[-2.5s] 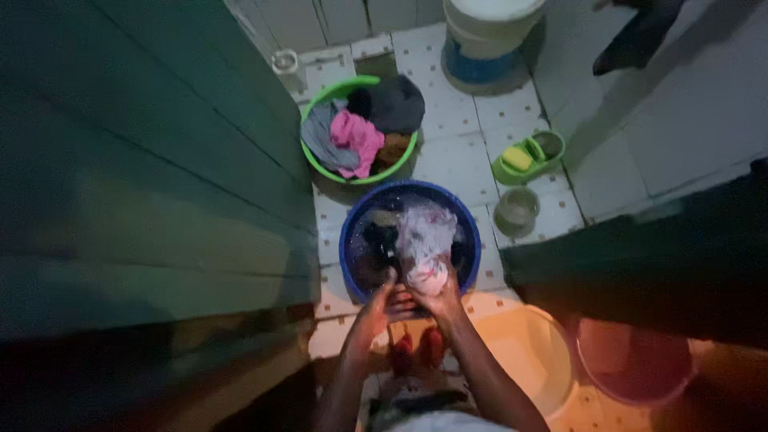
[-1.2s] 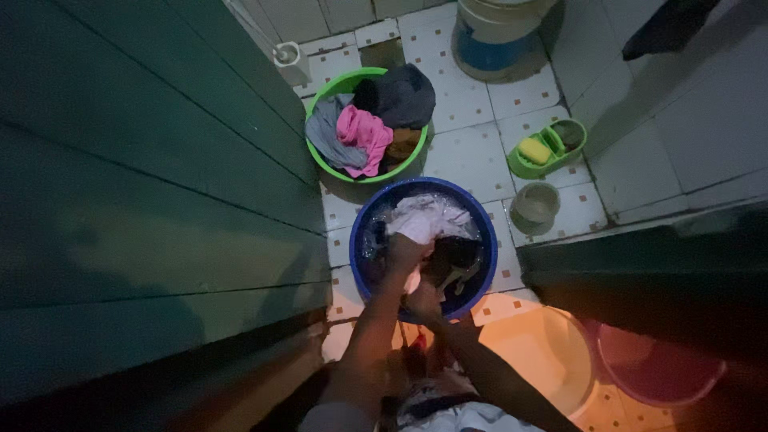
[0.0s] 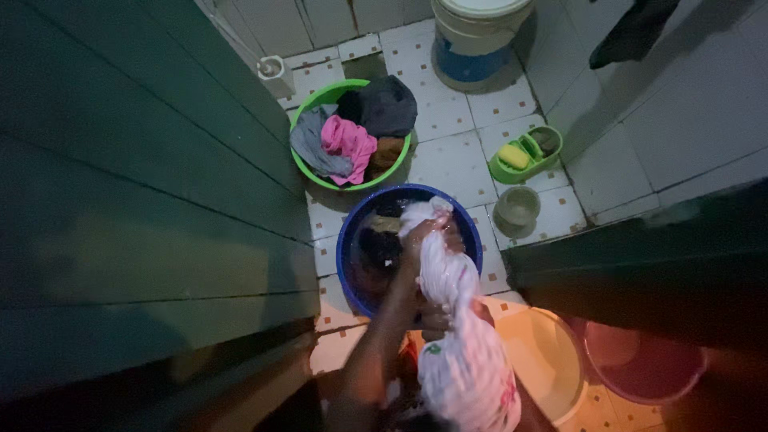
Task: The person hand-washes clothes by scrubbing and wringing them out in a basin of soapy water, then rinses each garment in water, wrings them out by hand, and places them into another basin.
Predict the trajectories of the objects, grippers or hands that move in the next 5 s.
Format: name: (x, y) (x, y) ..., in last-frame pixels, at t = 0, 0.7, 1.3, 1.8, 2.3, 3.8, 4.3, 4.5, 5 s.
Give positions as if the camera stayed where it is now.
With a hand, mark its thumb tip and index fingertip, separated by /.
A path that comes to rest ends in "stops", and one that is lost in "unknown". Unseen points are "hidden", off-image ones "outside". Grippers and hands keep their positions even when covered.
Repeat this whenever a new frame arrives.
pale pink floral garment: (456, 306) (403, 264) (427, 310) (445, 310) (438, 307) (420, 295) (406, 307) (409, 303) (406, 311)
left hand: (436, 255)/(425, 253) (418, 253)/(404, 251) (413, 254)/(407, 253) (395, 200)/(391, 202) (437, 255)/(419, 236) (404, 215)/(403, 194) (411, 229)/(406, 212) (406, 234)/(402, 216) (411, 234)/(409, 223)
right hand: (453, 358)/(435, 329) (395, 305)/(406, 281) (405, 323)/(400, 292) (453, 394)/(436, 345) (419, 322)/(421, 288) (399, 325)/(396, 292) (384, 327)/(384, 298) (387, 363)/(383, 327) (391, 336)/(383, 310)

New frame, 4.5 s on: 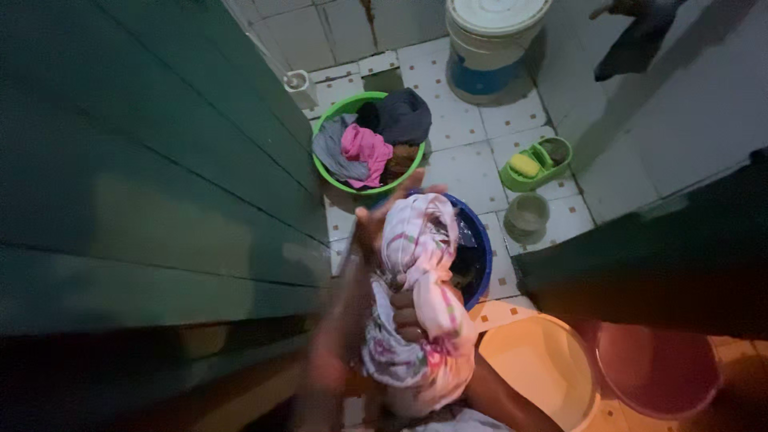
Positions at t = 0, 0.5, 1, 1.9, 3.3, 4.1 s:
pale pink floral garment: (420, 294) (415, 304) (411, 264) (355, 117) (376, 140) (376, 140)
left hand: (419, 226)/(415, 212) (423, 229)/(422, 220) (397, 192)/(398, 189) (350, 240)/(358, 240) (408, 277)/(396, 263) (414, 258)/(406, 250)
right hand: (398, 344)/(396, 313) (403, 321)/(396, 299) (400, 262)/(402, 248) (371, 129)/(376, 108) (441, 242)/(446, 238) (441, 249)/(443, 241)

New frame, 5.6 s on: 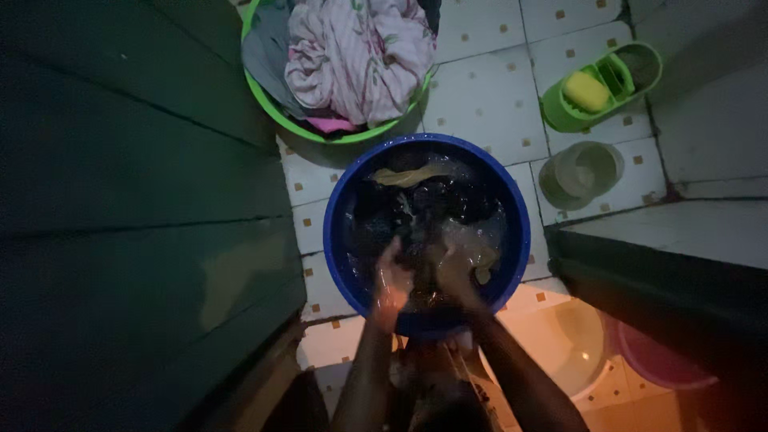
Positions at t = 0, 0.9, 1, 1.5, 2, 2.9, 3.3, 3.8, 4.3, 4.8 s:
small dark olive-black garment: (422, 258) (422, 223) (421, 236) (427, 252) (425, 284) (442, 325) (432, 326) (431, 277) (401, 264) (369, 23)
left hand: (399, 245)/(407, 251) (404, 225)/(402, 223) (411, 232)/(404, 228) (423, 258)/(416, 245) (409, 244)/(417, 245) (436, 314)/(432, 279) (432, 279)/(446, 249) (445, 255)/(444, 246) (395, 218)/(383, 217) (384, 228)/(378, 219)
right hand: (428, 243)/(431, 240) (429, 229)/(435, 206) (436, 235)/(439, 212) (438, 259)/(432, 241) (443, 338)/(441, 329) (451, 311)/(430, 310) (487, 376)/(457, 389) (409, 293)/(398, 288) (387, 277)/(393, 250) (390, 100)/(403, 83)

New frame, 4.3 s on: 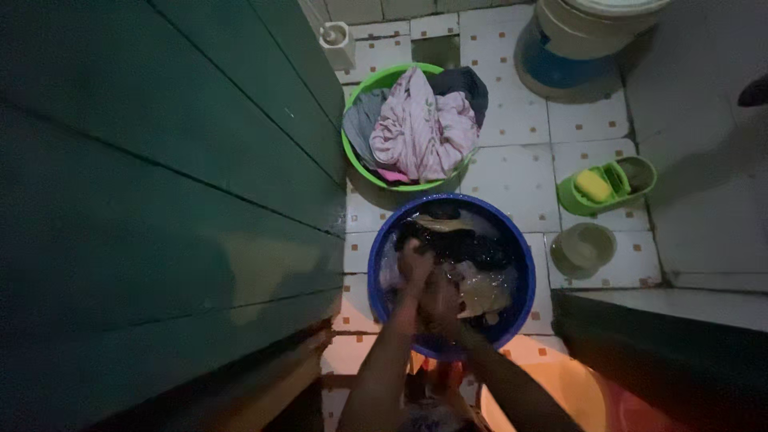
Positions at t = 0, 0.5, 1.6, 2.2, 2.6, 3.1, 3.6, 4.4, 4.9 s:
small dark olive-black garment: (430, 282) (437, 114) (500, 161) (489, 154) (482, 87) (444, 114) (449, 132) stops
maroon garment: hidden (428, 286) (435, 305) (432, 309) (434, 309) (435, 308) (440, 305) (436, 298) (436, 312)
left hand: (431, 247)/(421, 246) (420, 255)/(416, 249) (432, 250)/(429, 252) (436, 278)/(432, 279) (438, 279)/(434, 278) (431, 268)/(428, 265) (431, 267)/(425, 260) (422, 292)/(417, 291) (428, 306)/(424, 293)
right hand: (419, 286)/(426, 269) (443, 165)/(454, 155) (486, 229)/(492, 228) (507, 147)/(512, 149) (510, 90)/(509, 81) (454, 132)/(457, 129) (467, 264)/(478, 245) (452, 309)/(463, 283) (448, 297)/(456, 278)

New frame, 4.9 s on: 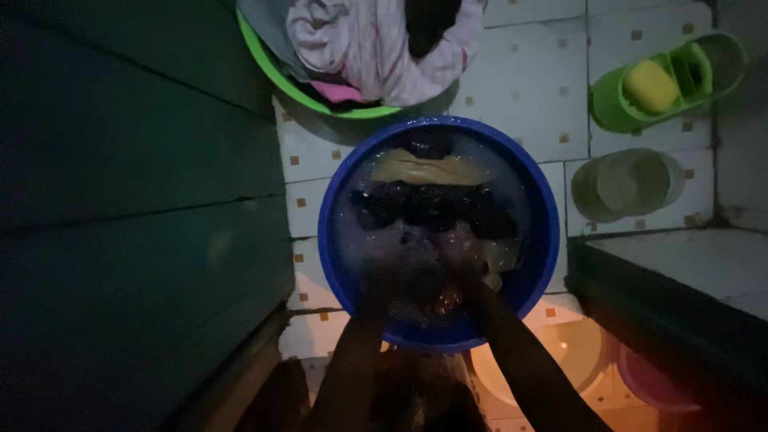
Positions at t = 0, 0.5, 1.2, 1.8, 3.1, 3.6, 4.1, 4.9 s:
maroon garment: (422, 274) (422, 266) (397, 279) (413, 252) (444, 380) (449, 397) outside (460, 337)
left hand: (413, 269)/(407, 251) (392, 245)/(400, 229) (386, 237)/(401, 235) (399, 258)/(393, 235) (401, 233)/(417, 238) (448, 421)/(441, 369) (401, 414)/(390, 359) (485, 336)/(489, 310)
right hand: (437, 256)/(448, 230) (434, 266)/(446, 251) (369, 314)/(380, 294) (443, 252)/(445, 237) outside (506, 381)/(442, 355) outside (417, 346)/(410, 335)

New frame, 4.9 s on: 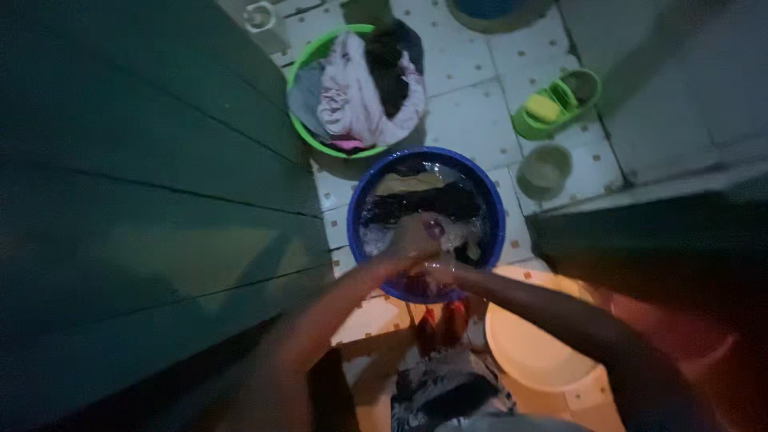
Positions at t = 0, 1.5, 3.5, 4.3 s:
maroon garment: (428, 250) (329, 136) stops
tan garment: (410, 184) (410, 184) (554, 132) (426, 211)
left hand: (439, 243)/(441, 230) (404, 234)/(389, 201) (440, 239)/(415, 202) (399, 222)/(394, 146)
right hand: (410, 269)/(407, 271) (426, 216)/(430, 200) unknown

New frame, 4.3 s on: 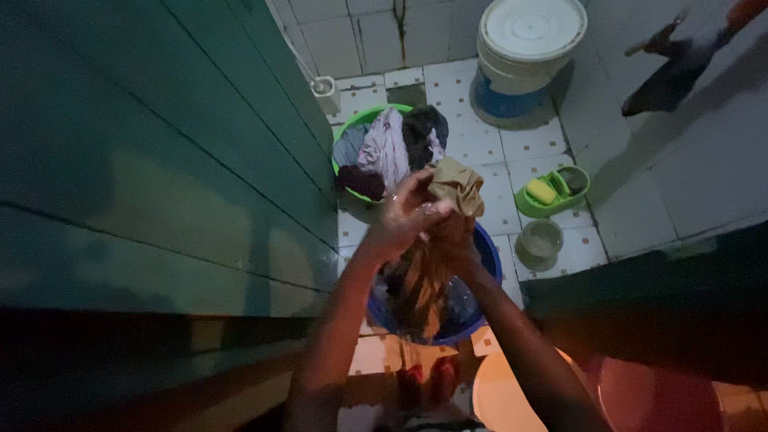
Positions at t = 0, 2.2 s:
tan garment: (438, 234) (479, 212)
left hand: (429, 207)/(428, 170) (442, 214)/(468, 220)
right hand: (420, 242)/(420, 221) (437, 263)/(433, 247)

